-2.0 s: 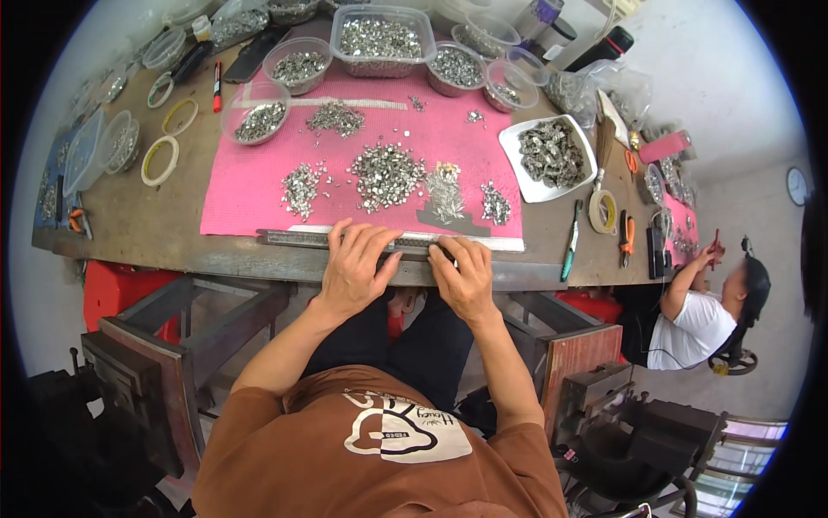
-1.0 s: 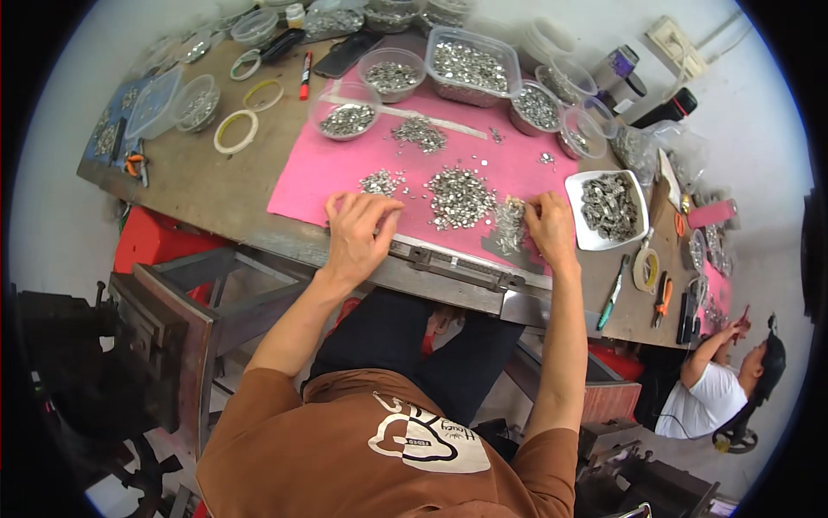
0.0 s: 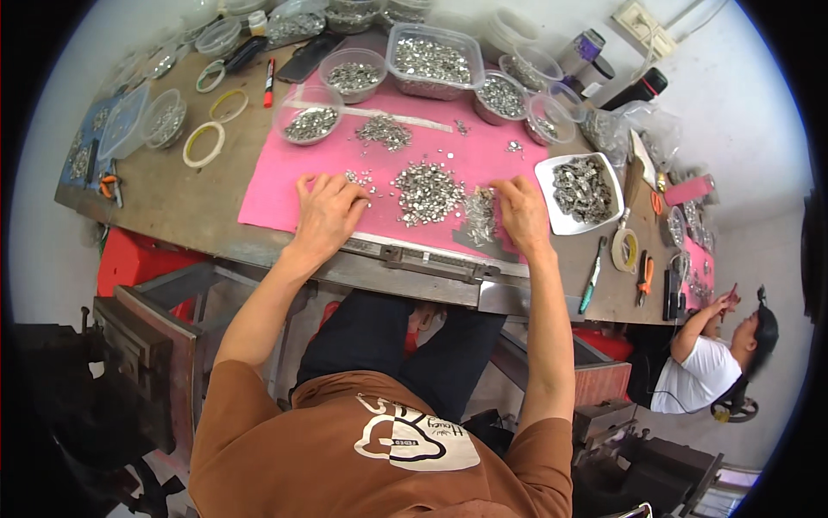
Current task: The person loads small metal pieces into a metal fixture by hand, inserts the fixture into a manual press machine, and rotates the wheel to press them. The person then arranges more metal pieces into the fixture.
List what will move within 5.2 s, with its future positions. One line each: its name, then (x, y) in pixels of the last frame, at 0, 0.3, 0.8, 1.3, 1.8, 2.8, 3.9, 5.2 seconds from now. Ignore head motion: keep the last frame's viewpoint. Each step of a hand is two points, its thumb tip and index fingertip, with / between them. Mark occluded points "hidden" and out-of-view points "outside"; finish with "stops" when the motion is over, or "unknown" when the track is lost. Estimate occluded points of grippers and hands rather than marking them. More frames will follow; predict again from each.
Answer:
left hand: (363, 202)/(363, 198) (364, 204)/(362, 199) (392, 222)/(393, 218) (427, 258)/(427, 252) (428, 257)/(428, 248) (395, 231)/(382, 193) (374, 202)/(371, 196) (375, 202)/(373, 198)
right hand: (503, 194)/(493, 184) (511, 197)/(507, 188) (501, 191)/(504, 188) (497, 251)/(501, 248) (498, 251)/(502, 246) (483, 279)/(483, 266) (391, 216)/(395, 213) (408, 205)/(409, 199)

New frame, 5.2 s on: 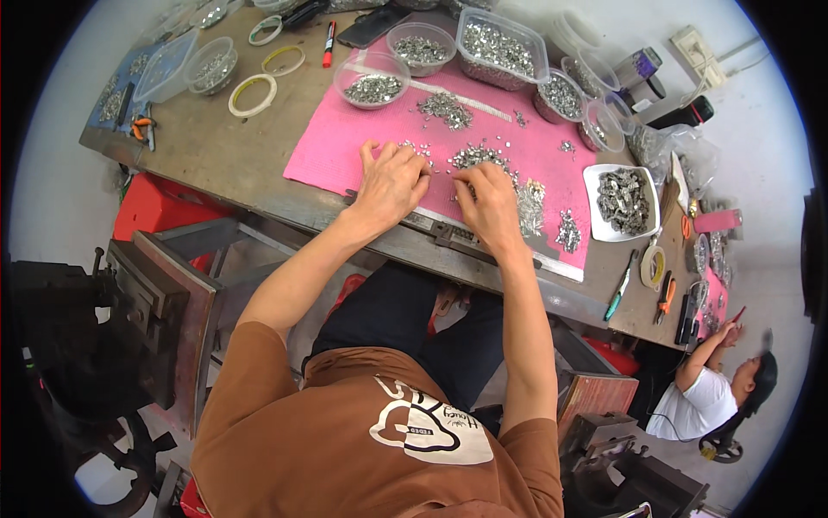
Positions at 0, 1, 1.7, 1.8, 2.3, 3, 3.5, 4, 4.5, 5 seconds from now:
left hand: (424, 178)/(422, 173) (481, 246)/(481, 238) (422, 191)/(425, 164) (420, 199)/(425, 175) (410, 178)/(411, 169) (415, 191)/(413, 184) stops
right hand: (458, 185)/(460, 179) (497, 249)/(504, 244) (474, 195)/(474, 187) (458, 178)/(457, 170) (440, 167)/(441, 162) (444, 180)/(447, 175) (448, 193)/(449, 188) (492, 213)/(495, 210) (502, 253)/(507, 247) (475, 211)/(475, 204)

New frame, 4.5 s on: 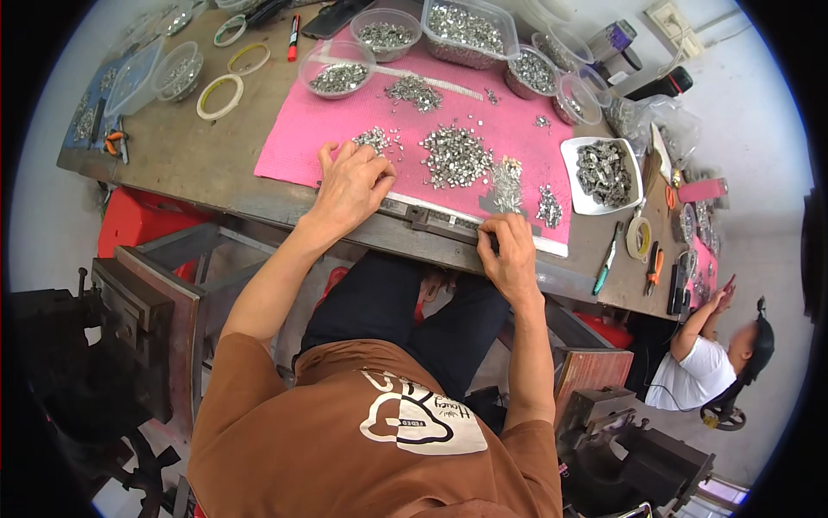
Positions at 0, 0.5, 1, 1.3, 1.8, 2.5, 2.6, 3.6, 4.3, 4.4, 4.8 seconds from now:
left hand: (389, 178)/(386, 174) (391, 180)/(388, 176) (393, 181)/(389, 176) (391, 182)/(387, 176) (411, 181)/(411, 178) (474, 231)/(476, 224) (474, 228)/(476, 220) (465, 165)/(474, 113) (448, 187)/(472, 144) (440, 176)/(464, 135) (431, 202)/(444, 182)
right hand: (483, 234)/(487, 227) (452, 194)/(451, 186) (413, 163)/(409, 156) (408, 164)/(407, 159) (501, 213)/(505, 209) (505, 233)/(509, 229) unknown

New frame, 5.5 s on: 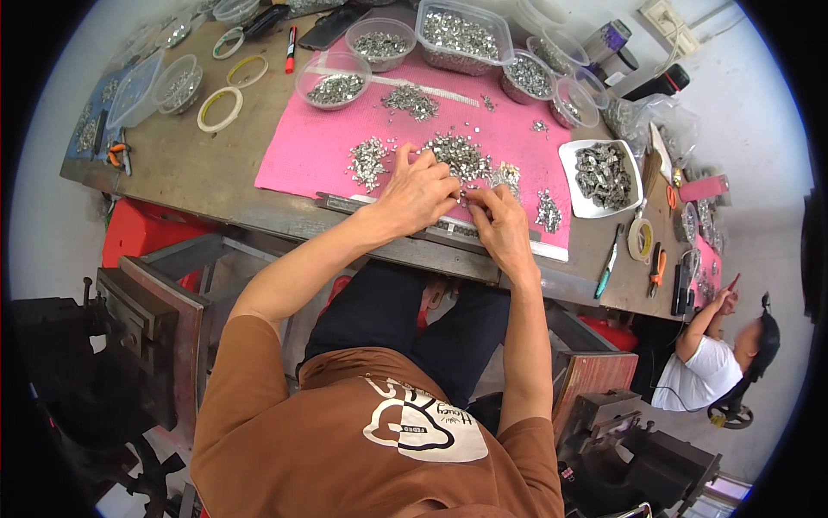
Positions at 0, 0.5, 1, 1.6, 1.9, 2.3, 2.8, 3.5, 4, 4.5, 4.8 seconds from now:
left hand: (453, 203)/(451, 194) (453, 204)/(451, 191) (454, 202)/(457, 192) (442, 196)/(444, 194) (443, 197)/(442, 193) (445, 199)/(443, 192) (442, 197)/(441, 192) (450, 230)/(451, 220) (459, 228)/(456, 218) (452, 188)/(452, 183) (449, 198)/(448, 193)
right hand: (473, 207)/(472, 193) (473, 205)/(475, 197) (475, 205)/(478, 198) (470, 223)/(474, 218) (465, 229)/(469, 224) (465, 205)/(473, 203) (470, 233)/(474, 227) (480, 193)/(485, 190) (484, 199)/(488, 196) (477, 196)/(485, 194) (477, 225)/(482, 223)

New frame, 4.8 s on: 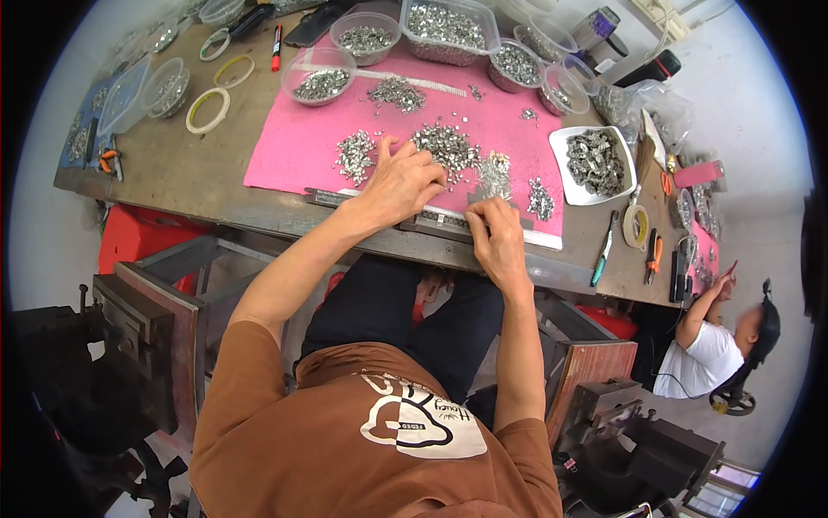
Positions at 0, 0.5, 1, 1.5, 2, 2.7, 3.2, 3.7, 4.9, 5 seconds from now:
left hand: (439, 190)/(438, 185) (433, 190)/(432, 184) (436, 195)/(435, 188) (459, 226)/(458, 217) (434, 178)/(436, 173) (440, 191)/(436, 187) (439, 195)/(435, 188) (456, 213)/(455, 207) (461, 230)/(465, 218) (460, 228)/(464, 218)
right hand: (468, 216)/(473, 214) (474, 191)/(476, 186) (470, 194)/(476, 191) (474, 228)/(478, 222) (464, 199)/(464, 190) (479, 225)/(480, 221) (467, 176)/(467, 171) (464, 180)/(468, 176) (477, 225)/(482, 222) (473, 224)/(480, 220)

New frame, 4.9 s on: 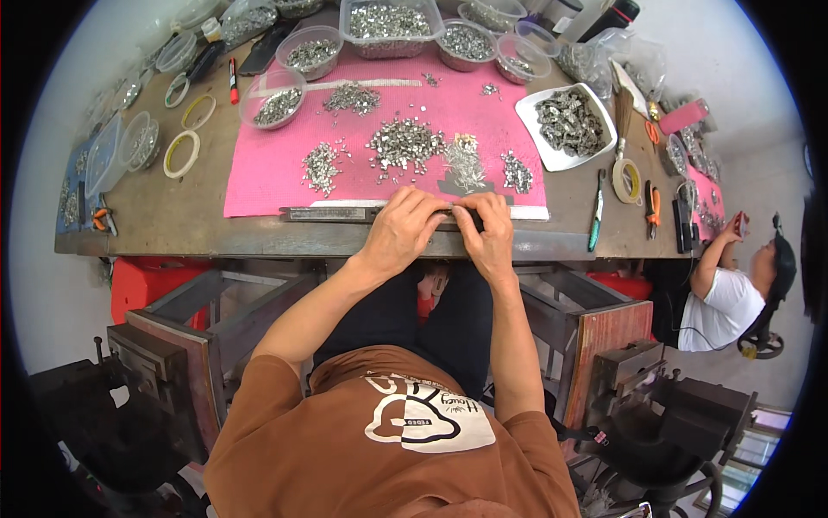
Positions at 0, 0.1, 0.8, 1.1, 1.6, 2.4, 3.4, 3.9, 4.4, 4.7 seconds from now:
hinged metal fixture: (384, 216) (384, 216) (380, 217) (382, 216) (438, 223) (430, 226) (417, 218) stops
left hand: (439, 218)/(440, 206) (438, 217)/(440, 206) (310, 227)/(300, 206) (305, 230)/(296, 202) (439, 231)/(447, 207) (432, 237)/(442, 214) (439, 85)/(435, 83) (444, 85)/(441, 79) (428, 170)/(432, 161) (424, 187)/(432, 178)
right hand: (455, 210)/(460, 206) (451, 210)/(457, 204) (458, 205)/(465, 200) (485, 203)/(489, 198) (488, 224)/(494, 213) (493, 189)/(492, 175) (501, 106)/(508, 106) (480, 181)/(483, 181) (463, 217)/(465, 216) (458, 219)/(461, 213)

